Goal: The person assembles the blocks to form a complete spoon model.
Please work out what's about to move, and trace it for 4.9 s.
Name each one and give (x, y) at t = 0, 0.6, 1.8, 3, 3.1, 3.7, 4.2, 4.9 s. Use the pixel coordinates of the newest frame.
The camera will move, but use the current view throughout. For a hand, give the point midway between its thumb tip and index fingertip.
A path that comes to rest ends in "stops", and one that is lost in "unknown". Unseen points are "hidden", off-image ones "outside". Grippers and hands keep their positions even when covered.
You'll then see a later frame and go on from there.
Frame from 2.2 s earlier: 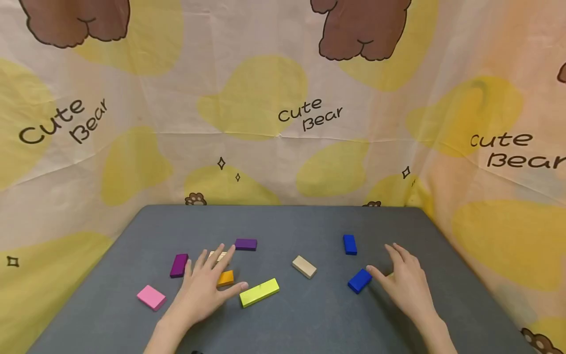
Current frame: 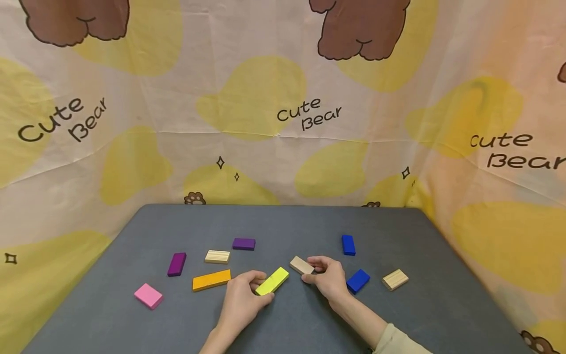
long yellow block: (272, 282) (273, 286) (291, 291) stops
left hand: (267, 288) (266, 285) (288, 290) stops

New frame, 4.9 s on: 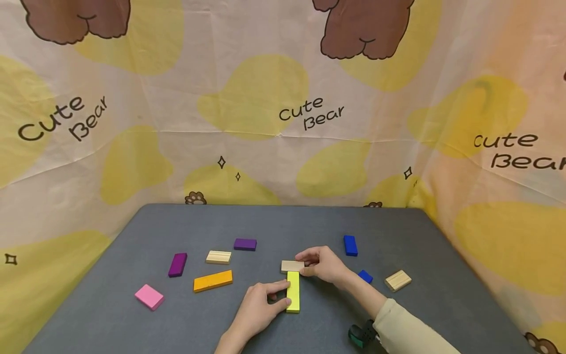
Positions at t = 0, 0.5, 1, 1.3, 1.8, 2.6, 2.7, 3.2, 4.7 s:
right hand: (294, 267) (295, 266) (295, 266) (294, 266) (295, 263) (351, 257) (355, 261) (359, 274) (359, 284)

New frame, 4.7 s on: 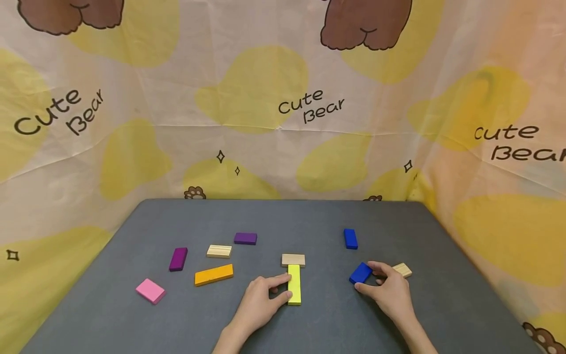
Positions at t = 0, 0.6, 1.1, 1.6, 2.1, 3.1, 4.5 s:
blue block: (361, 274) (357, 273) (335, 280) (308, 308) (298, 319) stops
right hand: (359, 276) (355, 273) (332, 280) (304, 307) (293, 319) (289, 321) (394, 258)

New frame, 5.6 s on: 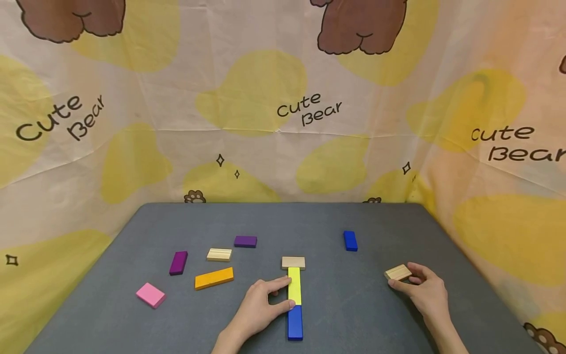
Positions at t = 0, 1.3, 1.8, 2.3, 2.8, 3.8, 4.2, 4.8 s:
striped wooden block: (398, 273) (389, 269) (376, 271) (373, 273) (363, 272) (296, 350) stops
right hand: (396, 276) (388, 268) (376, 269) (372, 271) (362, 273) (291, 351) stops

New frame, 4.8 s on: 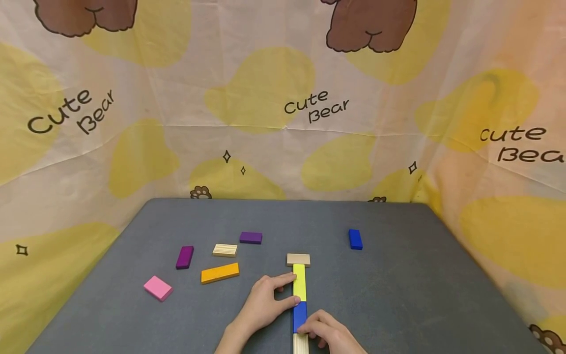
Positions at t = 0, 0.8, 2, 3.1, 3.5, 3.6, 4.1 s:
right hand: (295, 347) (297, 347) (301, 298) (297, 312) stops

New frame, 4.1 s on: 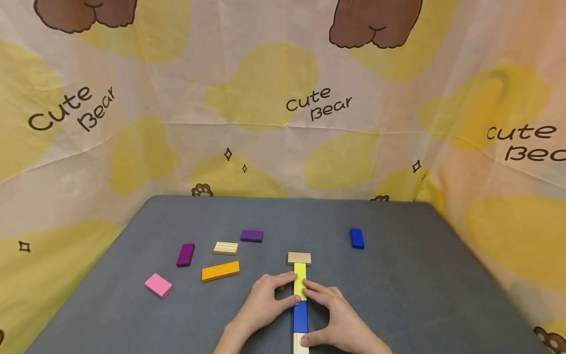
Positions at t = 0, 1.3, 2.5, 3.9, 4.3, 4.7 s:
long orange block: (220, 270) (220, 271) (220, 271) (227, 262) (244, 260) (276, 249)
left hand: (296, 285) (207, 271) (209, 274) (216, 267) (232, 265) (265, 252)

